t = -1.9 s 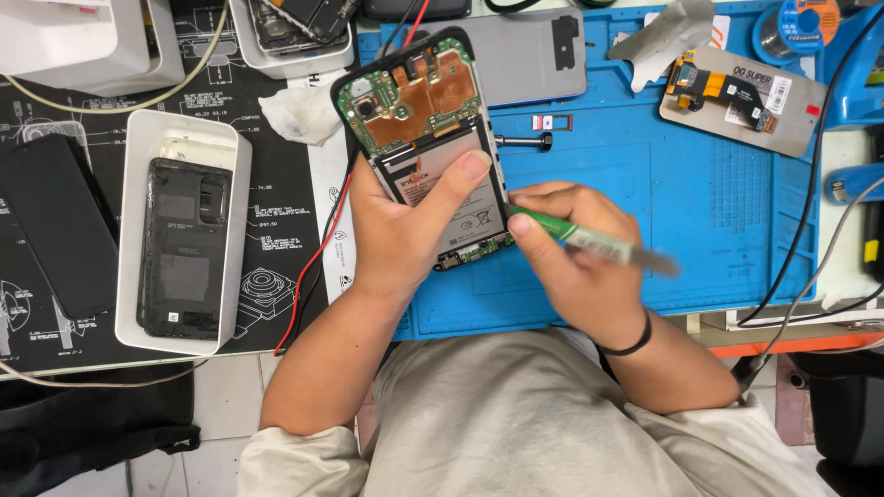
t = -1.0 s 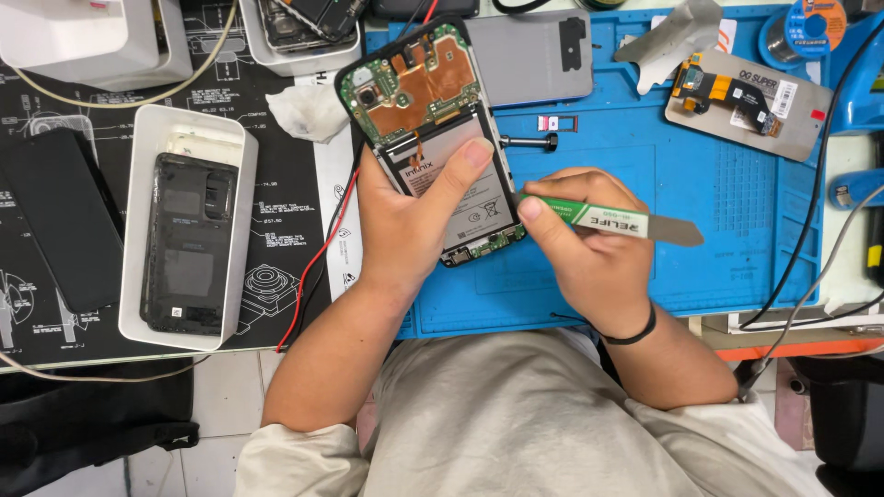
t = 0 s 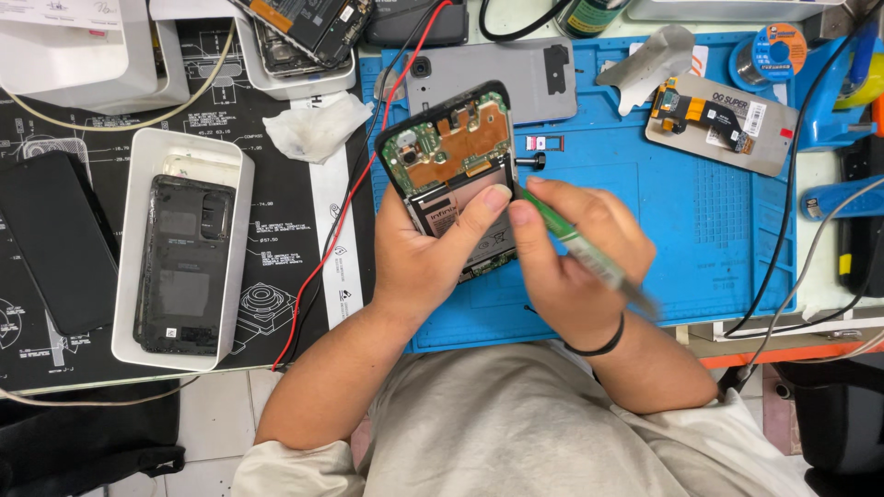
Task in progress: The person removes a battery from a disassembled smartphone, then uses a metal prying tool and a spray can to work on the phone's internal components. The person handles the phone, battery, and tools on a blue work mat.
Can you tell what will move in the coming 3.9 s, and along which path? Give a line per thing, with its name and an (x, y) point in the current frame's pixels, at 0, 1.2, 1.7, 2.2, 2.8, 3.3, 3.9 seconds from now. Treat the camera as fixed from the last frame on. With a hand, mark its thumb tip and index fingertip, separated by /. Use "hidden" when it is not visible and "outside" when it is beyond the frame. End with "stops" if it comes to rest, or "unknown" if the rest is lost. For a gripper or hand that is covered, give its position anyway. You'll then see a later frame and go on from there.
opened smartphone with exposed battery: (452, 182) (454, 184) (434, 179) (412, 174) (368, 158) (368, 153) (358, 147)
green and white metal prying tool: (586, 253) (620, 175) (563, 200) (545, 158) (487, 95) (483, 65) (472, 54)
green spray can: (591, 15) (591, 15) (591, 15) (680, 117) (759, 207) (555, 292) (534, 273)
left hand: (495, 199)/(479, 154) (502, 202)/(479, 148) (495, 204)/(434, 111) (477, 183)/(413, 109) (412, 136)/(366, 93) (407, 124)/(368, 103) (394, 118)/(355, 97)
right hand: (517, 203)/(538, 185) (539, 180)/(542, 166) outside unknown

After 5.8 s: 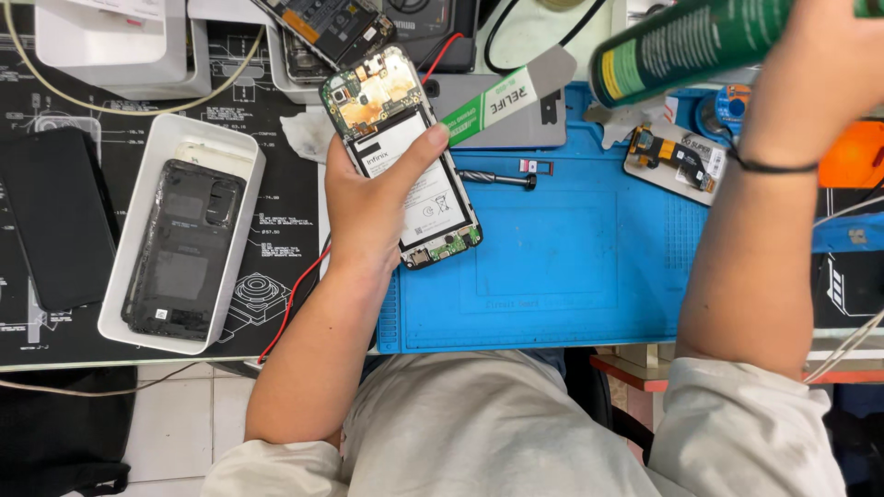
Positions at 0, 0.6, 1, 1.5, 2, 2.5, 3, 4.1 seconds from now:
opened smartphone with exposed battery: (401, 157) (408, 163) (412, 164) (451, 170) (458, 183) (469, 179) (483, 201) (496, 203)
green and white metal prying tool: (506, 97) (524, 112) (530, 115) (568, 193) (586, 168) (614, 183) (611, 196) (634, 233)
left hand: (440, 135)/(405, 113) (450, 143)/(410, 119) (456, 144)/(416, 119) (504, 169)/(457, 127) (512, 200)/(484, 143) (525, 207)/(498, 145) (526, 241)/(516, 168) (540, 251)/(526, 170)

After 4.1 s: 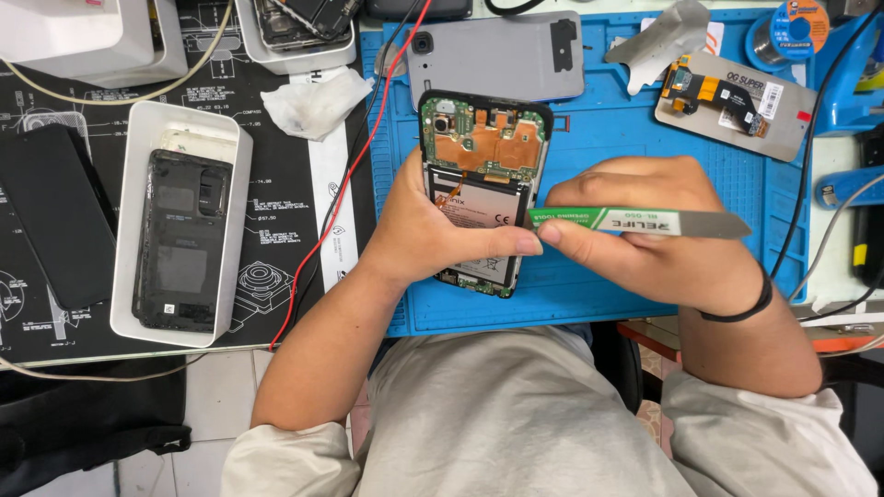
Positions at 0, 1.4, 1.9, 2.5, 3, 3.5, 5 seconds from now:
opened smartphone with exposed battery: (481, 193) (462, 199) (484, 176) (459, 149) (424, 134) (411, 132) (429, 147)
green and white metal prying tool: (638, 222) (599, 191) (643, 196) (591, 188) (556, 266) (540, 249) (579, 198)
left hand: (531, 246)/(514, 153) (492, 240)/(502, 185) (520, 197)/(459, 121) (501, 152)/(447, 114) (470, 125)/(415, 102) (459, 126)/(395, 106) (494, 154)/(424, 120)
right hand: (543, 229)/(549, 210) (532, 228)/(520, 220) (556, 203)/(553, 200) (519, 173)/(530, 169) (519, 222)/(531, 211) (495, 214)/(510, 201) (529, 212)/(525, 200)

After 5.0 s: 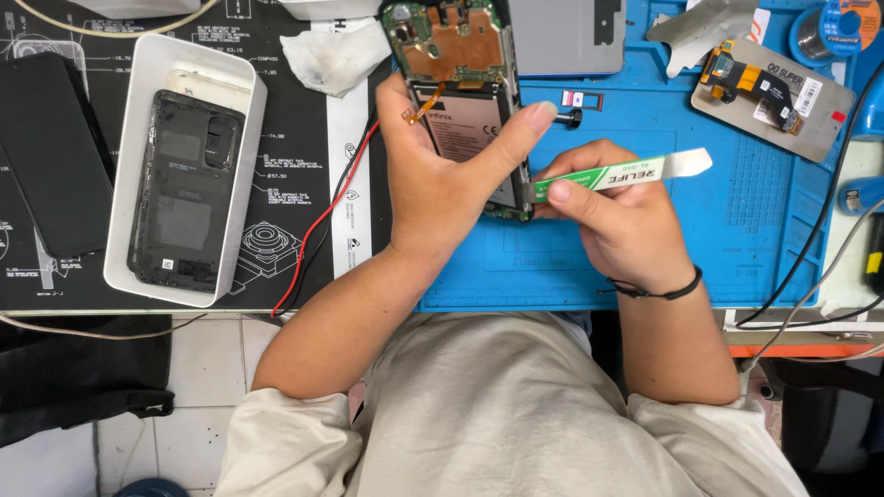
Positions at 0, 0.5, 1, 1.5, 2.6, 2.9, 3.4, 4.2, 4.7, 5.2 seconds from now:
opened smartphone with exposed battery: (461, 105) (480, 110) (490, 112) (506, 119) (506, 134) (506, 134) (474, 109) (446, 84) (464, 93) (470, 107)
green and white metal prying tool: (619, 175) (624, 169) (627, 223) (604, 254) (593, 281) (592, 296) (616, 253) (605, 200) (572, 192) (639, 165)
left hand: (537, 119)/(457, 73) (545, 133)/(475, 71) (560, 145)/(492, 77) (566, 161)/(506, 71) (555, 179)/(520, 71) (545, 184)/(521, 69) (528, 146)/(477, 56) (493, 94)/(424, 53) (527, 121)/(446, 69) (547, 139)/(467, 71)
right hand: (561, 187)/(558, 174) (574, 194)/(572, 182) (544, 213)/(561, 202) (545, 243)/(559, 229) (545, 266)/(558, 243) (552, 273)/(556, 247) (549, 237)/(566, 223) (544, 163)/(569, 136) (546, 157)/(567, 142) (562, 180)/(571, 157)

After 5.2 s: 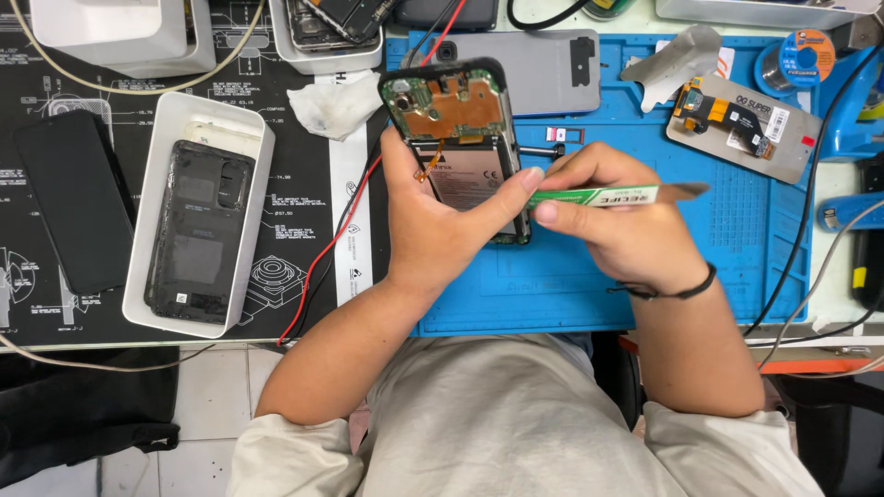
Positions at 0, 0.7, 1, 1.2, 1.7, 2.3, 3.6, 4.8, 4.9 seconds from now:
opened smartphone with exposed battery: (459, 152) (475, 155) (481, 165) (484, 171) (490, 173) (487, 176) (452, 134) (528, 168) (573, 202)
green and white metal prying tool: (617, 196) (614, 237) (603, 272) (583, 276) (588, 293) (584, 303) (553, 281) (748, 151) (764, 112)
left hand: (530, 178)/(455, 120) (537, 188)/(471, 114) (533, 215)/(484, 118) (536, 222)/(491, 118) (532, 223)/(494, 115) (526, 225)/(492, 112) (488, 199)/(463, 71) (262, 241)/(475, 132) (276, 216)/(504, 171)
right hand: (548, 212)/(556, 190) (533, 230)/(548, 213) (535, 255)/(543, 237) (530, 260)/(545, 247) (535, 269)/(549, 257) (537, 275)/(540, 255) (529, 271)/(552, 257) (681, 160)/(668, 127) (676, 135)/(655, 116)

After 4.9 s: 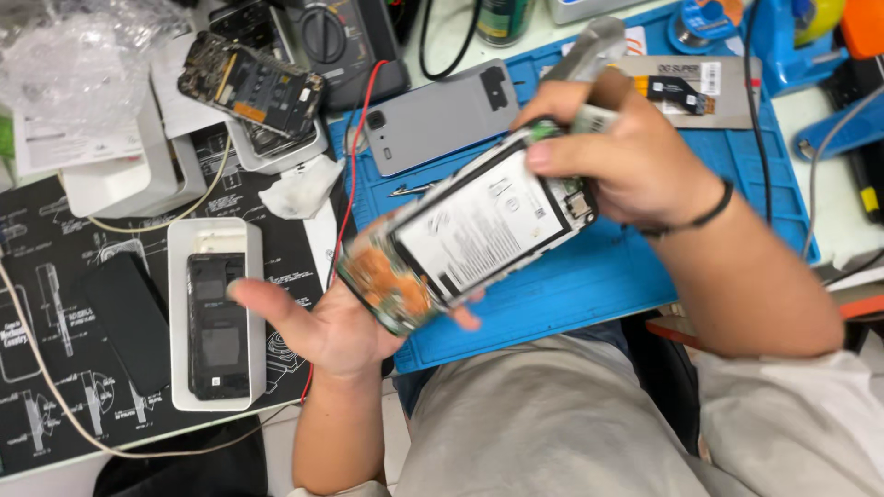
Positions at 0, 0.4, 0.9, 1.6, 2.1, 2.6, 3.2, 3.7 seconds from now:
opened smartphone with exposed battery: (467, 228) (476, 260) (443, 226) (453, 229) (453, 236) (447, 245) (444, 256) (449, 237)
green and white metal prying tool: (591, 116) (516, 95) (611, 228) (567, 263) (579, 247) (589, 217) (576, 208) (576, 245)
left hand: (242, 295)/(404, 217) (481, 278)/(480, 222) (464, 240)/(443, 195) (480, 255)/(471, 222) (480, 264)/(477, 239) (467, 266)/(463, 232) (457, 269)/(459, 237) (464, 252)/(460, 218)
right hand: (527, 154)/(513, 142) (468, 118)/(475, 122) (548, 221)/(563, 182) (514, 232)/(527, 208) (510, 230)/(517, 210) (532, 234)/(529, 214) (544, 232)/(535, 216) (506, 238)/(511, 214)

